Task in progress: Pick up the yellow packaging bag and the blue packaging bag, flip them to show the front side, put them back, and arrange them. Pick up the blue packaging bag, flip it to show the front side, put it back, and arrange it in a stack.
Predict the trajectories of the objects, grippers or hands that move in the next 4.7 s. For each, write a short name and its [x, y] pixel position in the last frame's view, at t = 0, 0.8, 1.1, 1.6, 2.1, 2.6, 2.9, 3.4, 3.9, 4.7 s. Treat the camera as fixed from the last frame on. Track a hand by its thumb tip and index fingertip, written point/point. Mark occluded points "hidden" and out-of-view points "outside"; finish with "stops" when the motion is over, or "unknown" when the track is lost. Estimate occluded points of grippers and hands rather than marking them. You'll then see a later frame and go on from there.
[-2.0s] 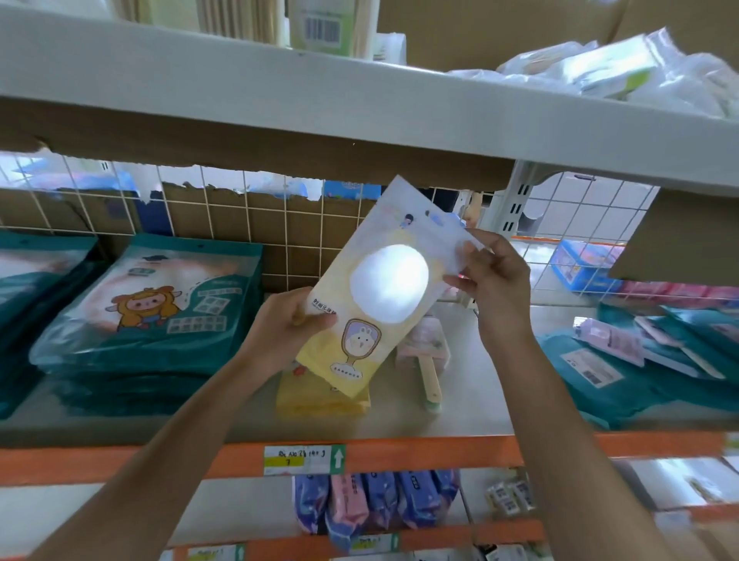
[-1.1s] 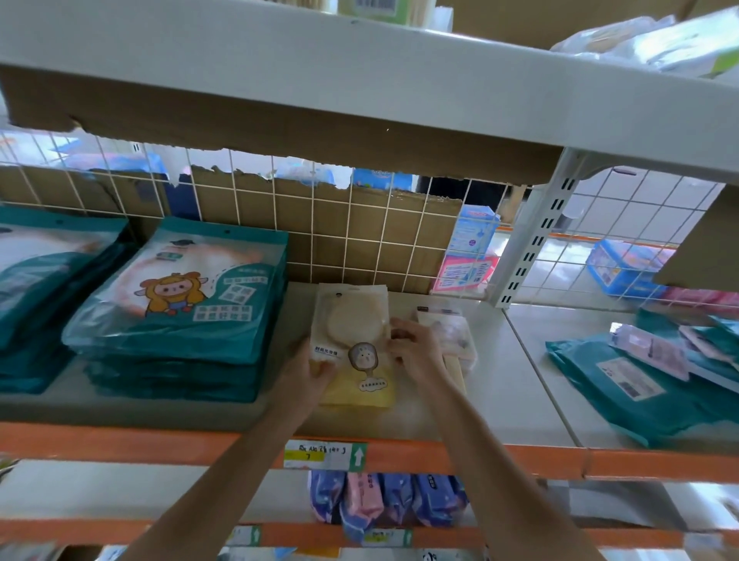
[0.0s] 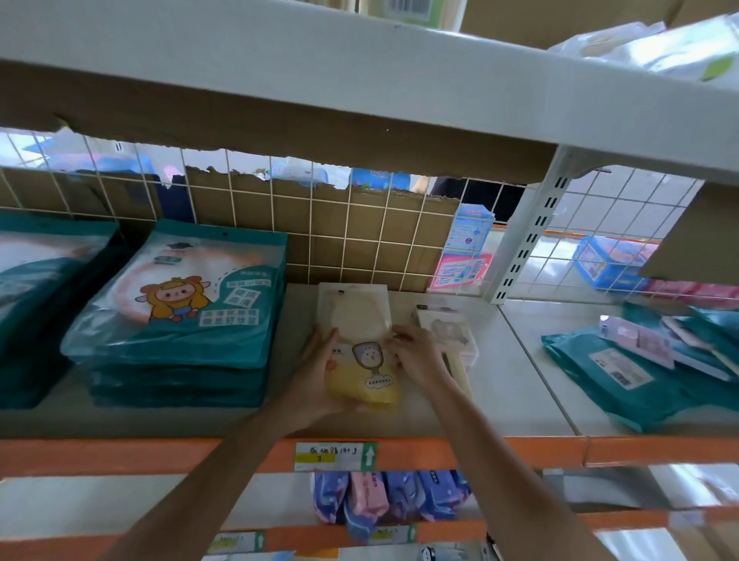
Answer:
left hand: [368, 409]/[340, 327] [393, 358]/[382, 300] [447, 373]/[437, 317] [633, 412]/[610, 356] [694, 392]/[672, 345] [726, 336]/[707, 299] outside/[728, 298] outside/[731, 324] outside/[707, 324] outside
right hand: [381, 342]/[376, 336] [414, 343]/[428, 306] [482, 371]/[498, 330] [670, 427]/[682, 385] outside outside outside outside outside outside

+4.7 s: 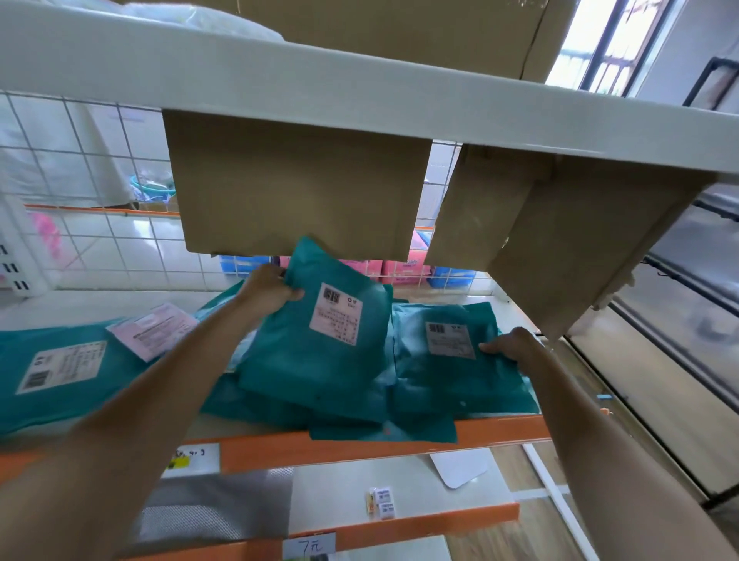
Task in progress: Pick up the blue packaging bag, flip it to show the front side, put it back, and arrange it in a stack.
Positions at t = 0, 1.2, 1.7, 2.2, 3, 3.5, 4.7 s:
teal bag with orange-rimmed mirror: [323, 333] outside outside outside hidden outside outside
teal bag with gray-rimmed mirror: [456, 356] [118, 298] outside outside outside outside outside
left hand: [302, 294]/[303, 286] outside outside outside unknown
right hand: [475, 349]/[495, 353] [131, 244]/[124, 226] outside outside outside outside outside

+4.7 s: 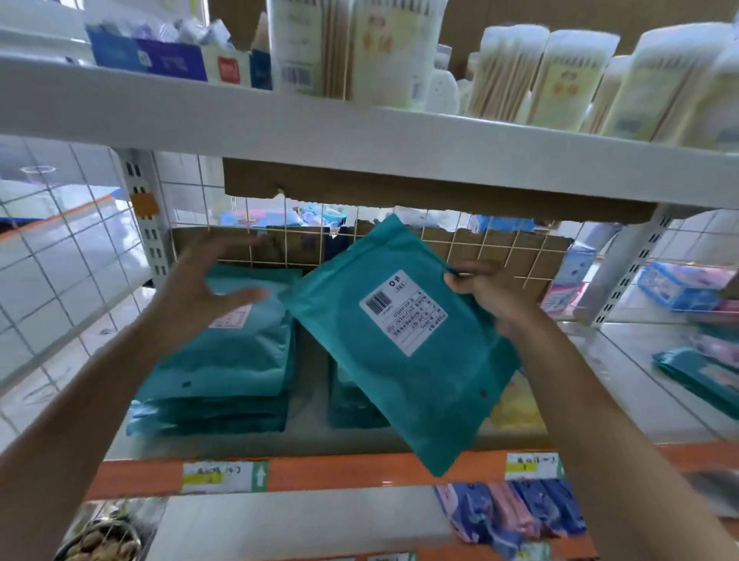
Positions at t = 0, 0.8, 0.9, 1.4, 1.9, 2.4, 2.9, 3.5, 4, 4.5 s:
teal bag with gray-rimmed mirror: [404, 338] [412, 296] [410, 292] [410, 306] [398, 305] [399, 321] [402, 326] [398, 326] [395, 327] [399, 320]
left hand: [272, 296]/[262, 247] [330, 270]/[327, 266] [329, 260]/[323, 257] [340, 251]/[340, 256] [339, 299]/[336, 288] [364, 311]/[338, 298] [379, 322]/[341, 287] [374, 319]/[338, 288] [372, 312]/[339, 288] [265, 408]/[261, 327]
right hand: [437, 277]/[434, 270] [466, 282]/[439, 288] [492, 277]/[455, 293] [490, 357]/[466, 315] [454, 309]/[462, 281] [441, 309]/[445, 280] [446, 308]/[444, 286] [444, 312]/[441, 290] [441, 312]/[438, 295] [364, 316]/[369, 291]

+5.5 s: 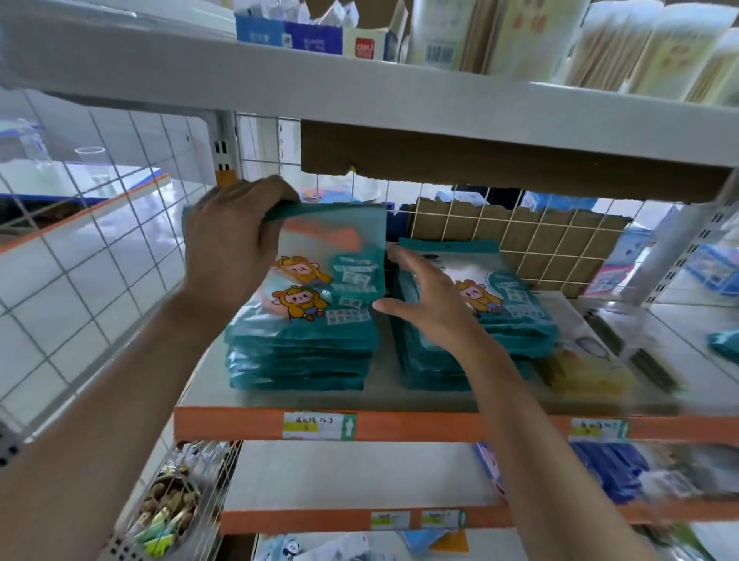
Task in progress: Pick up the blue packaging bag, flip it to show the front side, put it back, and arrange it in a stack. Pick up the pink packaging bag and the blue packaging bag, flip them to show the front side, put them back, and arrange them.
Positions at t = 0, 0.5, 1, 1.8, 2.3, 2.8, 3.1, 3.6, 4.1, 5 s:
teal bag with orange-rimmed mirror: [303, 254] [308, 252] [315, 257] [306, 286] [312, 290] [311, 290] [321, 279] stops
left hand: [278, 201]/[292, 201] [301, 163]/[304, 148] [263, 233]/[267, 228] [270, 254]/[260, 247] [279, 259]/[267, 243] [278, 263]/[266, 242] [318, 259]/[306, 219] [487, 304]/[474, 256] [644, 337]/[640, 289] outside
right hand: [372, 300]/[384, 242] [354, 332]/[352, 306] [361, 334]/[356, 319] [342, 312]/[368, 284] [353, 319]/[370, 293] [352, 315]/[371, 287] [357, 311]/[368, 269] [531, 355]/[536, 306] [668, 369]/[683, 327] outside

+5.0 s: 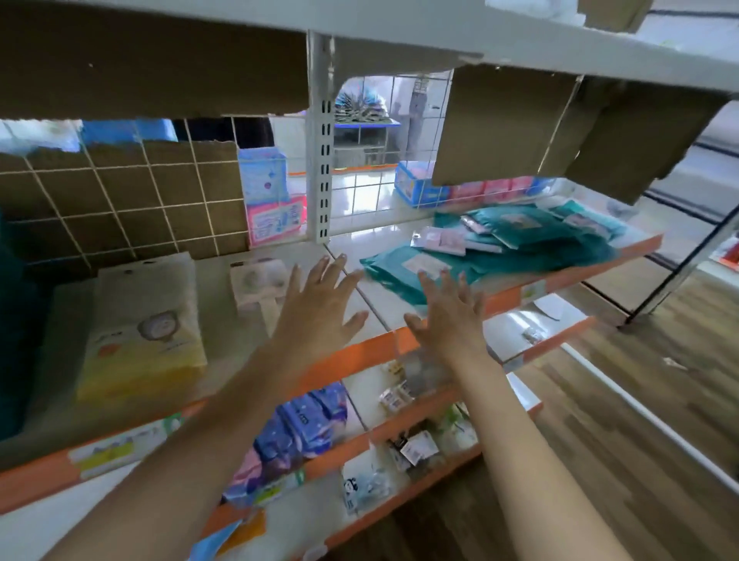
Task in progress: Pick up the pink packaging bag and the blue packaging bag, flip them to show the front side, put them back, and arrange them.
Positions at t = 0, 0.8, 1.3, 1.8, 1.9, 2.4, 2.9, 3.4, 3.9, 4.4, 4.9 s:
teal bag with yellow-rimmed mirror: [418, 273] [418, 273] [418, 273] [418, 282] [417, 282] [415, 268] [355, 226] [204, 211] [75, 198] [76, 190] [34, 188]
pink packaged hand mirror: [440, 241] [440, 241] [440, 241] [434, 240] [435, 240] [438, 230] [419, 203] [350, 233] [276, 255] [253, 274] [242, 279]
left hand: [367, 304]/[361, 260] [444, 249]/[434, 217] [419, 260]/[393, 233] [423, 268]/[390, 254] [424, 270]/[391, 256] [403, 247]/[386, 245] [334, 192]/[323, 188] [164, 146]/[149, 120] [5, 138]/outside [4, 133]/outside outside
right hand: [405, 307]/[422, 262] [473, 258]/[485, 225] [449, 252]/[455, 220] [444, 258]/[438, 225] [443, 258]/[437, 226] [443, 250]/[442, 216] [425, 231]/[422, 189] [362, 265]/[359, 213] [307, 280]/[291, 244] [270, 300]/[254, 256] [198, 255]/[192, 211]

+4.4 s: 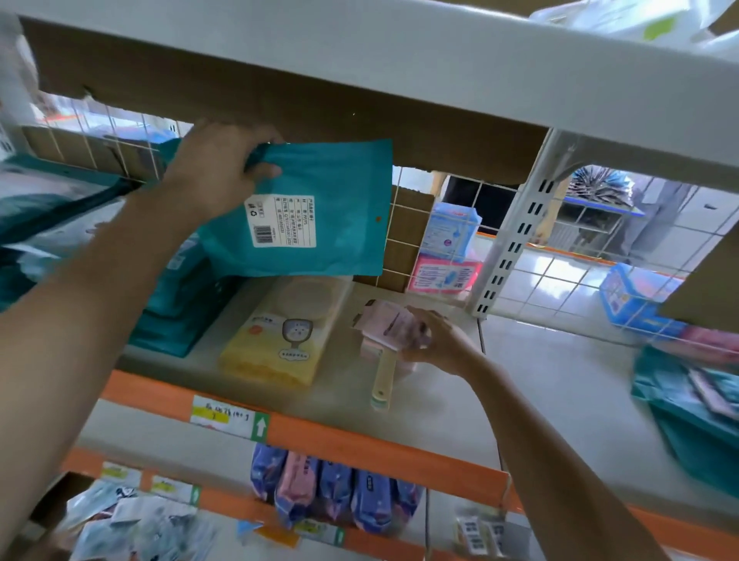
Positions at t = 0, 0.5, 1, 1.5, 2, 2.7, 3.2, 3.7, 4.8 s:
teal bag with yellow-rimmed mirror: [294, 211] [261, 201] [144, 156] [108, 183] [95, 195] [14, 128] [53, 225] [108, 210] [139, 230]
left hand: [274, 159]/[277, 137] [240, 147]/[251, 133] [117, 87]/[132, 81] [95, 144]/[112, 139] [78, 215]/[89, 174] outside [20, 179]/[35, 165] [57, 197]/[64, 177] [75, 226]/[98, 202]
right hand: [396, 356]/[404, 306] [355, 290]/[369, 250] [225, 248]/[282, 207] [186, 227]/[202, 207] [209, 217]/[203, 215] [110, 223]/[179, 215] [185, 230]/[184, 223] [216, 227]/[236, 207] [238, 220]/[255, 217]

